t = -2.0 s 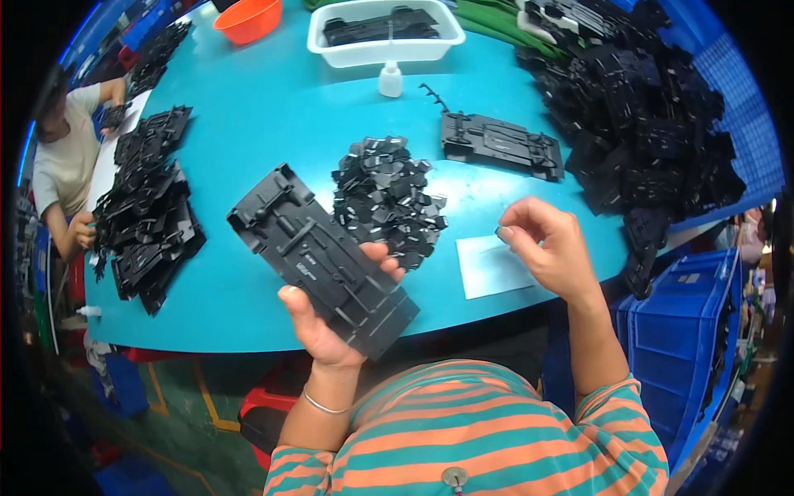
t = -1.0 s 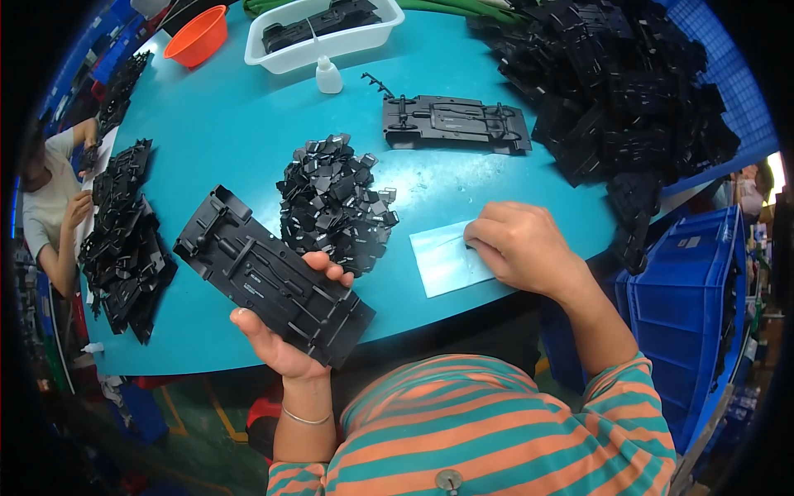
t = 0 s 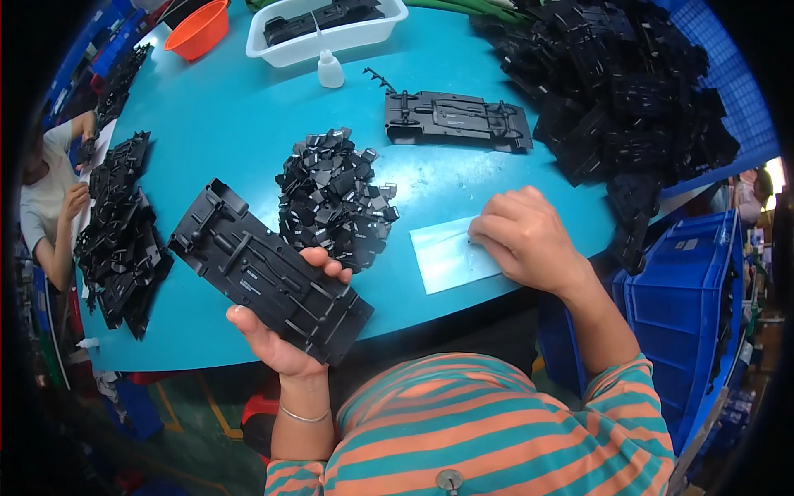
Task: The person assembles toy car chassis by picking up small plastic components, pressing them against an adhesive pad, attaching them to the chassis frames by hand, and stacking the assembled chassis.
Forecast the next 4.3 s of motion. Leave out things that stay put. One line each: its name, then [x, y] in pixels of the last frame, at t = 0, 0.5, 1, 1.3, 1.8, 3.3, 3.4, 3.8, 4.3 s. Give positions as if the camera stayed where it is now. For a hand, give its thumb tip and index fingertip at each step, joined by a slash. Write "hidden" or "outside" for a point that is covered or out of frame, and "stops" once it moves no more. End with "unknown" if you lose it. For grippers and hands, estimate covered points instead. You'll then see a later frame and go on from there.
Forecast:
small black plastic clip: [471, 239] [473, 236] [471, 245] [465, 250] [468, 236] [498, 223] [503, 219] [498, 216] [474, 248]
right hand: [485, 235]/[481, 234] [486, 231]/[483, 232] [481, 237]/[481, 239] [480, 239]/[476, 241] [481, 232]/[477, 233] [503, 217]/[498, 219] [504, 216]/[500, 217] [504, 211]/[499, 209] [486, 241]/[484, 239]

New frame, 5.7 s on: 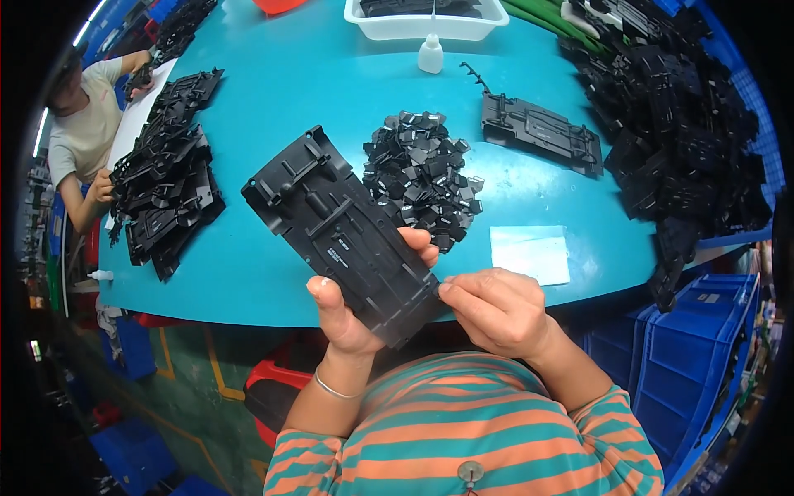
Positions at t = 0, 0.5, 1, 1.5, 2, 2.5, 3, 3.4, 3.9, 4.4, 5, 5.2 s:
black toy car chassis: [345, 238] [348, 239] [301, 240] [144, 144] [138, 161] stops
black toy car chassis: [542, 133] [542, 133] [542, 133] [542, 133] [539, 136] [528, 89] [432, 108] [400, 109] [372, 99] [355, 110] [359, 118] [359, 128]
small black plastic clip: hidden hidden hidden hidden hidden hidden hidden hidden [469, 200] [497, 192] [547, 213] [552, 229]
left hand: [294, 288]/[399, 224] [311, 300]/[412, 230] [308, 280]/[349, 216] [107, 160]/[115, 157] [114, 161]/[121, 203] [191, 162]/[183, 139] [459, 144]/[412, 69] [385, 112]/[374, 68] [287, 106]/[383, 70] [294, 111]/[396, 76] [282, 119]/[404, 70] [299, 108]/[398, 67]
right hand: [460, 297]/[452, 287] [464, 297]/[456, 286] [551, 278]/[550, 271] [555, 253]/[559, 236] [535, 168]/[536, 110] [517, 164]/[525, 71] [454, 147]/[430, 102] [485, 200]/[483, 191] [479, 204]/[474, 190] [497, 200]/[501, 196] [548, 213]/[537, 206] [562, 231]/[554, 219]

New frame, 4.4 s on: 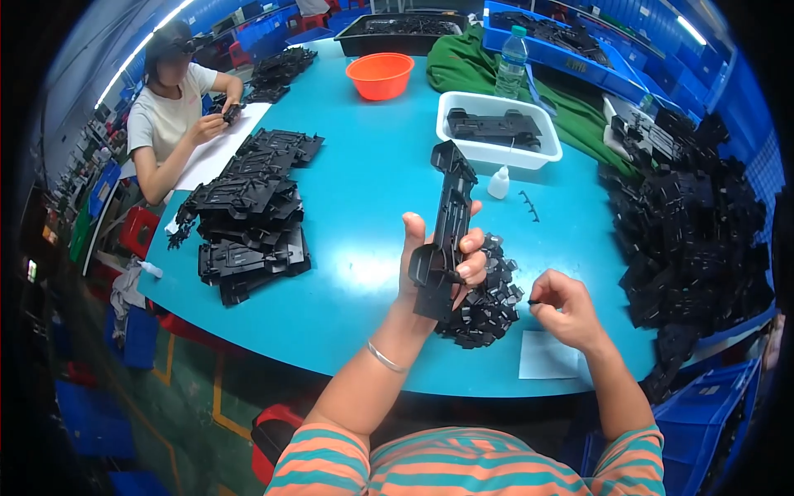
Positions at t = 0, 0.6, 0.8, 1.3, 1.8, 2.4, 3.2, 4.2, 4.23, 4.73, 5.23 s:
black toy car chassis: [447, 228] [452, 238] [449, 244] [429, 249] [447, 252] [450, 250] hidden hidden hidden [454, 251] [454, 251]
small black plastic clip: [532, 303] [567, 321] [569, 334] [554, 348] [552, 353] [551, 351] [551, 356] [551, 359] [551, 359] [555, 358] [559, 357]
left hand: [399, 213]/[479, 207] [401, 225]/[485, 204] [417, 222]/[481, 200] [395, 200]/[467, 198] [419, 201]/[475, 207] [425, 204]/[474, 204] unknown
right hand: [531, 309]/[534, 306] [568, 322]/[560, 316] [577, 335]/[572, 326] [564, 350]/[564, 345] [560, 353]/[565, 349] [562, 351]/[565, 347] [561, 352]/[563, 350] [563, 355]/[559, 354] [563, 355]/[559, 355] [568, 358]/[566, 356] [570, 358]/[565, 355]

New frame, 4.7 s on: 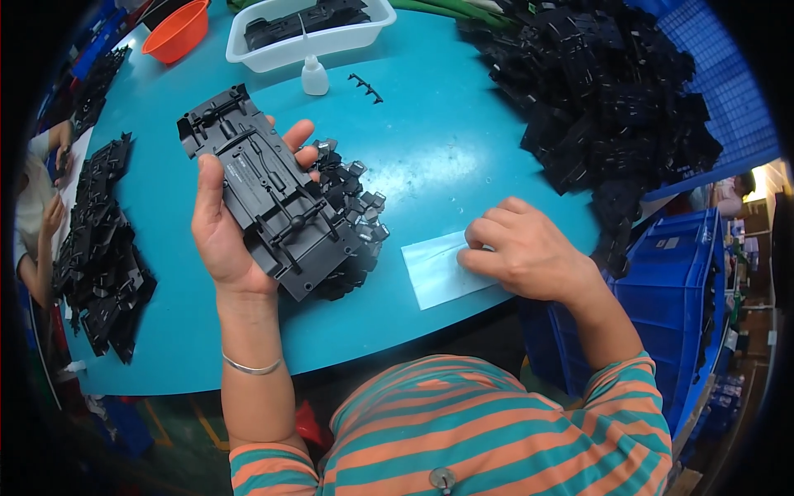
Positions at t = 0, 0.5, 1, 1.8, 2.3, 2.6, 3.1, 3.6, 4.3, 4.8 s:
black toy car chassis: [264, 188] [264, 189] [267, 186] [274, 186] [279, 190] [294, 187] [297, 190] [299, 188] stops
small black plastic clip: [465, 265] [469, 264] [474, 263] [482, 247] [467, 259] [461, 243] [414, 199] [364, 274] [349, 287] [344, 292]
left hand: [202, 153]/[272, 118] [200, 153]/[271, 118] [207, 150]/[277, 118] [220, 149]/[284, 123] [225, 150]/[286, 123] [249, 146]/[305, 124] [255, 154]/[305, 132] [262, 150]/[309, 128] [265, 153]/[311, 124] [272, 155]/[316, 125]
right hand: [483, 261]/[479, 259] [486, 258]/[478, 256] [478, 256]/[481, 259] [488, 242]/[489, 237] [479, 252]/[478, 250] [470, 239]/[471, 239] [422, 200]/[414, 208] [371, 276]/[373, 263] [369, 279]/[356, 276] [368, 282]/[350, 283]

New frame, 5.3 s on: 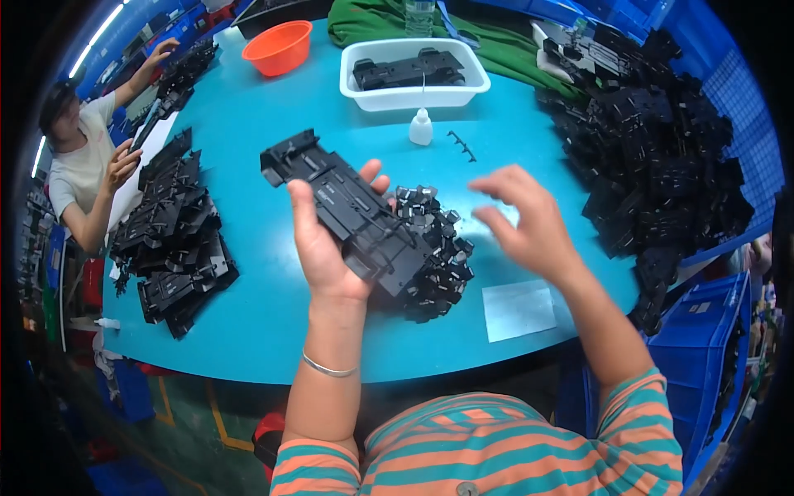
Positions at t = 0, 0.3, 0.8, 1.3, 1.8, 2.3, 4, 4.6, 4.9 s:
small white glue bottle: [421, 129] [426, 131] [551, 212] [596, 302] [591, 299] [592, 299] [592, 294] [582, 239] [500, 150]
right hand: [479, 214]/[476, 188] [421, 141]/[433, 118] [551, 227]/[541, 197] [608, 308]/[603, 289] [603, 302]/[599, 284] [603, 301]/[600, 284] [603, 294]/[601, 282] [575, 250]/[572, 229] [493, 158]/[493, 141]

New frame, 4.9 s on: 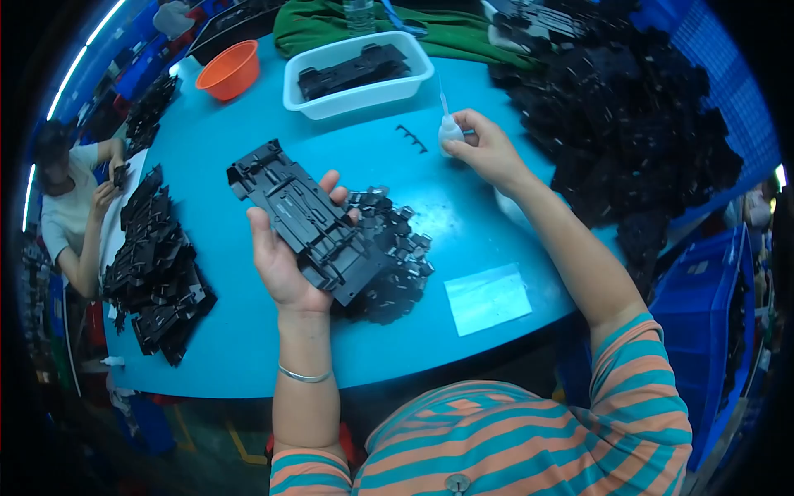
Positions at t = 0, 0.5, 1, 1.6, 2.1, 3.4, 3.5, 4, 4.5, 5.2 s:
black toy car chassis: [304, 221] [296, 223] [302, 217] [311, 206] [314, 215] [315, 217] [316, 215] [327, 219] [317, 219] [317, 217]
small black plastic clip: hidden hidden hidden [502, 265] [514, 280] [499, 291] [498, 290] [529, 258] [510, 278] [519, 260]
small white glue bottle: [450, 135] [425, 116] stops
left hand: [247, 209]/[299, 171] [236, 217]/[285, 172] [246, 208]/[299, 171] [261, 199]/[341, 168] [259, 205]/[319, 169] [256, 204]/[320, 171] [257, 202]/[322, 169] [268, 206]/[338, 174] [262, 203]/[333, 169] [262, 205]/[328, 171]
right hand: [446, 144]/[445, 126] [437, 147]/[438, 132] [409, 245]/[405, 239] [506, 265]/[506, 257] [517, 275]/[510, 272] [512, 288]/[507, 286] [512, 286]/[508, 286] [532, 252]/[525, 255] [520, 275]/[518, 271] [524, 257]/[521, 258]

